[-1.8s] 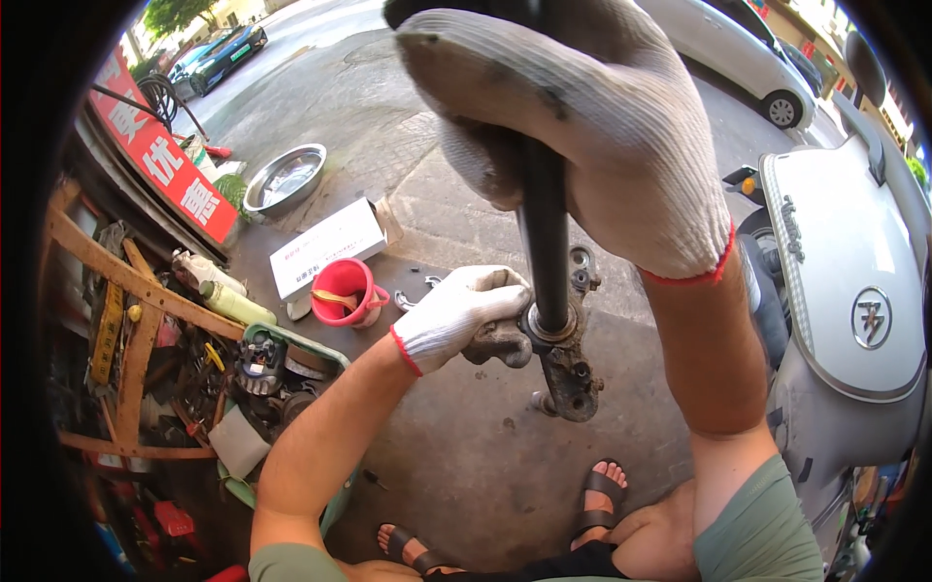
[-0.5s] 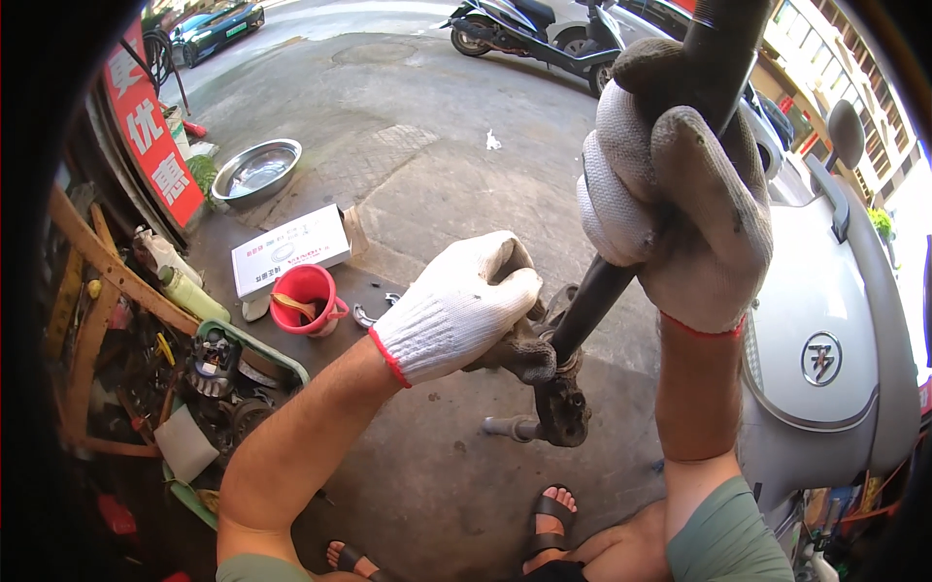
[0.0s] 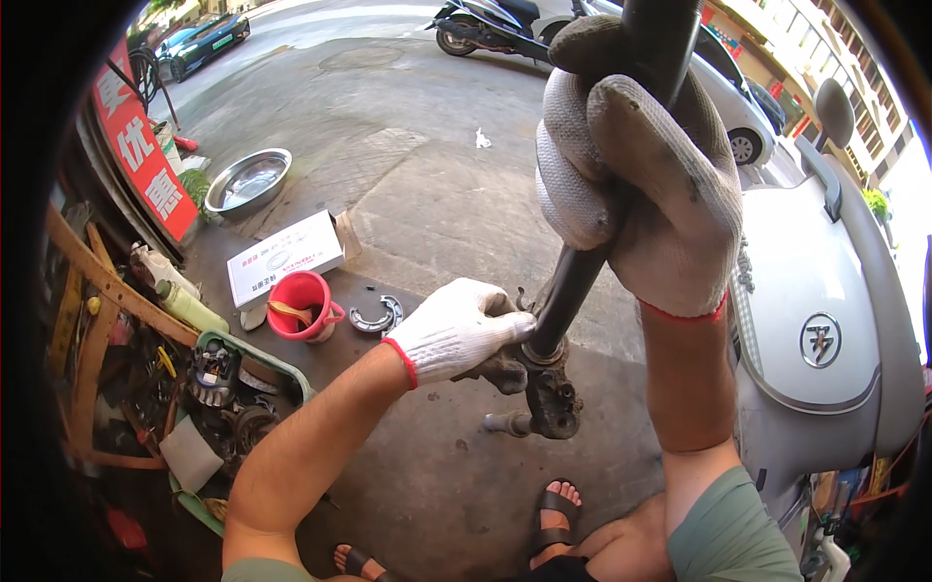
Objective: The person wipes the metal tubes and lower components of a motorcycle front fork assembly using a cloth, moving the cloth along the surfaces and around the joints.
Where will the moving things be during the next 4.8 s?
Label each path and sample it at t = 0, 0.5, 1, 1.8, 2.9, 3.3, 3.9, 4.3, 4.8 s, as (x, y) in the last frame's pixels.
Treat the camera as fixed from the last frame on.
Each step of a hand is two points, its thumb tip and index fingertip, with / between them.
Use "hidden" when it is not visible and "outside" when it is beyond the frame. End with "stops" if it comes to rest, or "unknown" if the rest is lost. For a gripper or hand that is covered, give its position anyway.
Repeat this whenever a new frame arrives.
motorcycle front fork assembly: (545, 343) (569, 334) (597, 334) (583, 325) (562, 351) (553, 364) (546, 358) (531, 360) (494, 371)
dirty brown cloth: (499, 371) (497, 375) (493, 376) (461, 383) (460, 421) (449, 411) (442, 402) (432, 399) (420, 395)
left hand: (531, 323)/(508, 335) (531, 319)/(512, 335) (516, 316)/(497, 319) (467, 332)/(479, 317) (471, 357)/(467, 337) (462, 349)/(465, 331) (462, 339)/(463, 317) (452, 346)/(458, 310) (441, 332)/(457, 313)
right hand: (630, 96)/(554, 55) (624, 115)/(567, 72) (535, 76)/(505, 39) (468, 61)/(486, 76) (394, 73)/(422, 77) (352, 88)/(396, 82) (356, 91)/(394, 85) (327, 95)/(366, 86) (256, 164)/(291, 133)

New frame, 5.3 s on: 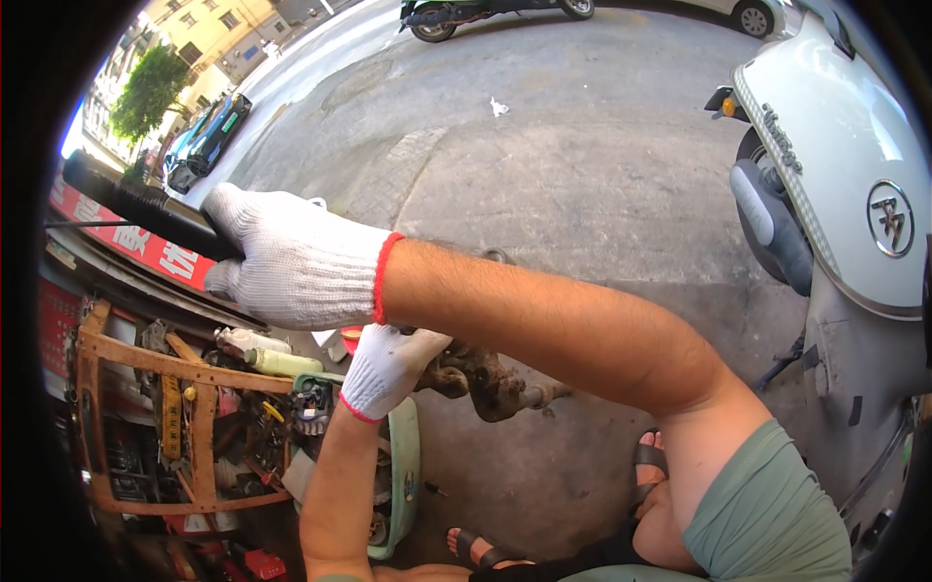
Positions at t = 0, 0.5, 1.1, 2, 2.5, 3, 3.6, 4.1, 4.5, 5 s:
motorcycle front fork assembly: (469, 361) (469, 364) (459, 341) (454, 314) (432, 317) (414, 327) (403, 325) (412, 326) stops
dirty brown cloth: (441, 377) (446, 377) (442, 376) (421, 361) (401, 352) (401, 355) (396, 356) (409, 361) stops
left hand: (451, 322)/(453, 298) (450, 314)/(445, 288) (455, 311)/(455, 307) (426, 291)/(421, 287) (381, 274)/(384, 271) (377, 272)/(379, 276) (367, 279)/(368, 281) (385, 279)/(384, 278) stops
right hand: (214, 271)/(227, 233) (212, 281)/(223, 240) (215, 277)/(219, 235) (261, 257)/(276, 233) (417, 269)/(424, 260) (416, 288)/(443, 283) (413, 286)/(430, 283) (424, 289)/(442, 287) (416, 282)/(436, 287) (431, 270)/(440, 263)

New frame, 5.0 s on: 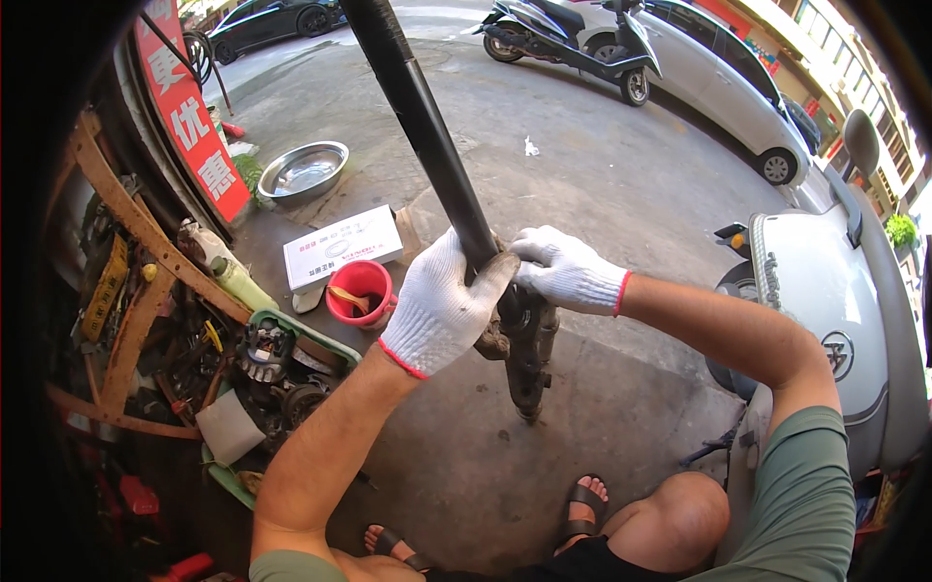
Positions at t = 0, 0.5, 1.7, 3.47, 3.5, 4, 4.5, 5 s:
motorcycle front fork assembly: (511, 308) (518, 317) (534, 329) (603, 347) (603, 347) (592, 349) (586, 317) (555, 335)
dirty brown cloth: (491, 342) (480, 355) (502, 365) hidden hidden hidden hidden (510, 393)
left hand: (505, 259)/(500, 254) (512, 274)/(508, 259) (542, 280)/(528, 272) (619, 299)/(609, 279) (619, 300)/(609, 279) (609, 292)/(598, 273) (595, 300)/(590, 270) (531, 326)/(520, 317)
right hand: (516, 268)/(512, 265) (543, 302)/(546, 315) (554, 316)/(564, 339) (608, 338)/(604, 355) (608, 338)/(603, 354) (600, 331)/(595, 346) (637, 230)/(628, 208) (523, 125)/(514, 146)

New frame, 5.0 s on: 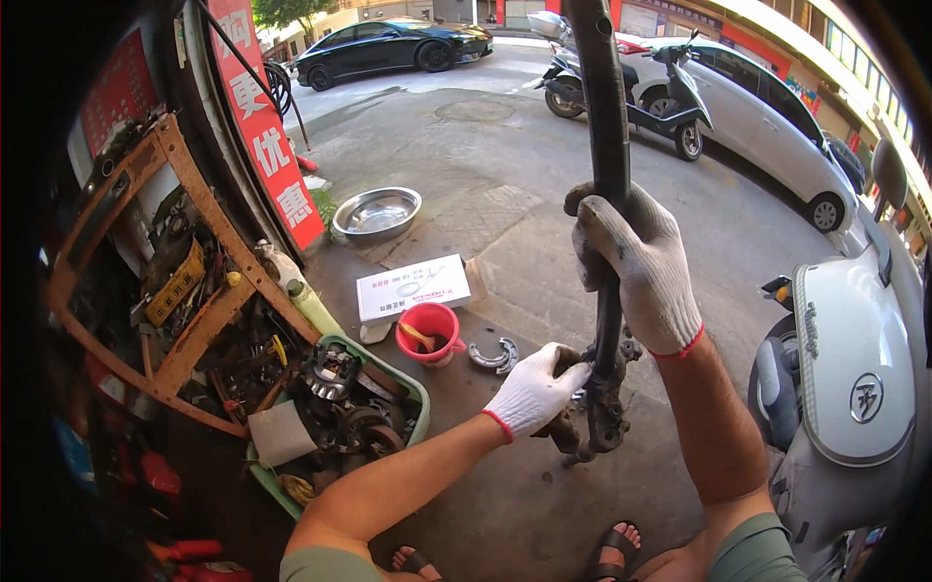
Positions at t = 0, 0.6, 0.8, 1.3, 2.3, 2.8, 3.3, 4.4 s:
motorcycle front fork assembly: (604, 367) (611, 355) (608, 356) (604, 355) (617, 352) (630, 353) (631, 354) (623, 358)
dirty brown cloth: (561, 429) (571, 416) (559, 421) (557, 427) (558, 426) (544, 419) (553, 426) (556, 417)
left hand: (586, 369)/(577, 362) (592, 361)/(582, 359) (593, 360)/(579, 373) (589, 367)/(584, 377) (568, 358)/(569, 365) (565, 354)/(572, 357) (570, 359)/(570, 374) (570, 351)/(566, 364)
right hand: (586, 199)/(579, 213) (582, 182)/(581, 191) (583, 180)/(583, 187) (576, 182)/(582, 188) (552, 179)/(564, 182) (573, 184)/(581, 185) (572, 183)/(580, 186) (551, 184)/(566, 185)

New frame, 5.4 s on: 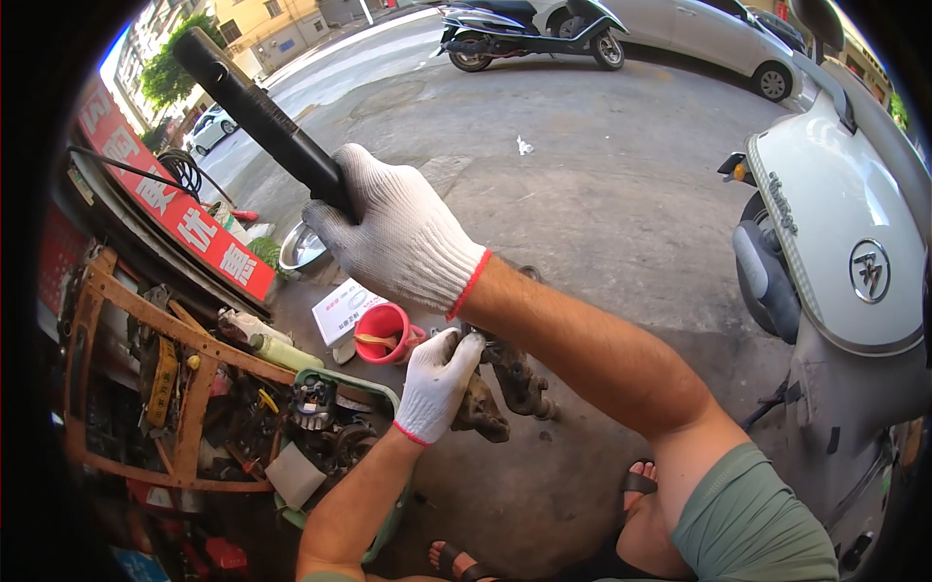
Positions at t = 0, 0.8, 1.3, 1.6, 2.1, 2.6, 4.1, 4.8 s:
motorcycle front fork assembly: (495, 346) (496, 365) (476, 359) (473, 340) (478, 331) (467, 313) (466, 348) (489, 329)
dirty brown cloth: (482, 412) (482, 401) (420, 380) (387, 380) (353, 344) (199, 195) hidden (453, 502)
small dark seal ring: hidden hidden hidden hidden (353, 266) (194, 103) (462, 443) hidden
left hand: (476, 334)/(473, 358) (475, 338)/(476, 329) (411, 298)/(408, 289) (390, 302)/(387, 284) (323, 258)/(347, 253) (163, 146)/(190, 127) (454, 457)/(457, 446) (466, 468)/(454, 466)
right hand: (309, 210)/(347, 197) (306, 223)/(332, 203) (295, 232)/(321, 204) (302, 228)/(327, 214) (374, 270)/(360, 217) (381, 287)/(376, 261) (367, 227)/(376, 210) (376, 225)/(377, 213)

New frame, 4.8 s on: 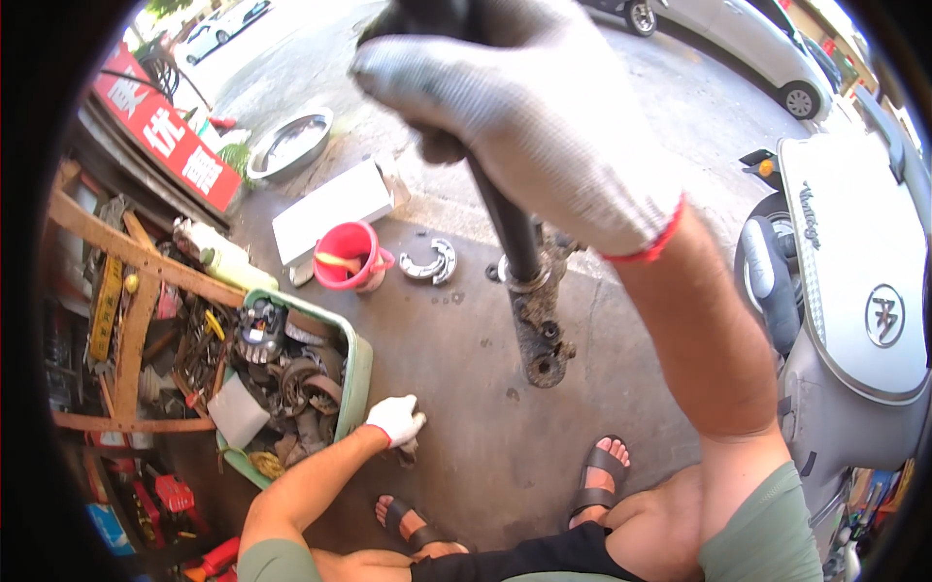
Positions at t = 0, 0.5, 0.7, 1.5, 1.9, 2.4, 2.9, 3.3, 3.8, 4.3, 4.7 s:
motorcycle front fork assembly: (526, 269) (535, 218) (525, 207) (518, 205) (510, 202) (498, 191) (494, 193) (501, 186) (496, 187) (518, 188) (528, 193)
dirty brown cloth: (406, 451) (437, 450) (438, 443) (452, 433) (441, 394) (429, 344) (450, 341) (462, 337) (504, 333) (488, 149) (480, 156)
left hand: (425, 415)/(411, 411) (452, 426)/(451, 417) (451, 425)/(451, 414) (450, 432)/(442, 419) (444, 359)/(445, 364) (424, 272)/(419, 218) (466, 274)/(455, 228) (470, 268)/(457, 227) (474, 262)/(456, 231) (506, 271)/(471, 237) (514, 275)/(482, 240)
right hand: (378, 59)/(380, 63) (433, 4)/(462, 10) (431, 1)/outside (439, 1)/(465, 4) (439, 19)/(459, 23) (432, 42)/(452, 42) (493, 71)/(510, 74) (472, 334)/(486, 300) (516, 314)/(517, 283) (524, 150)/(491, 106) (536, 167)/(472, 128)

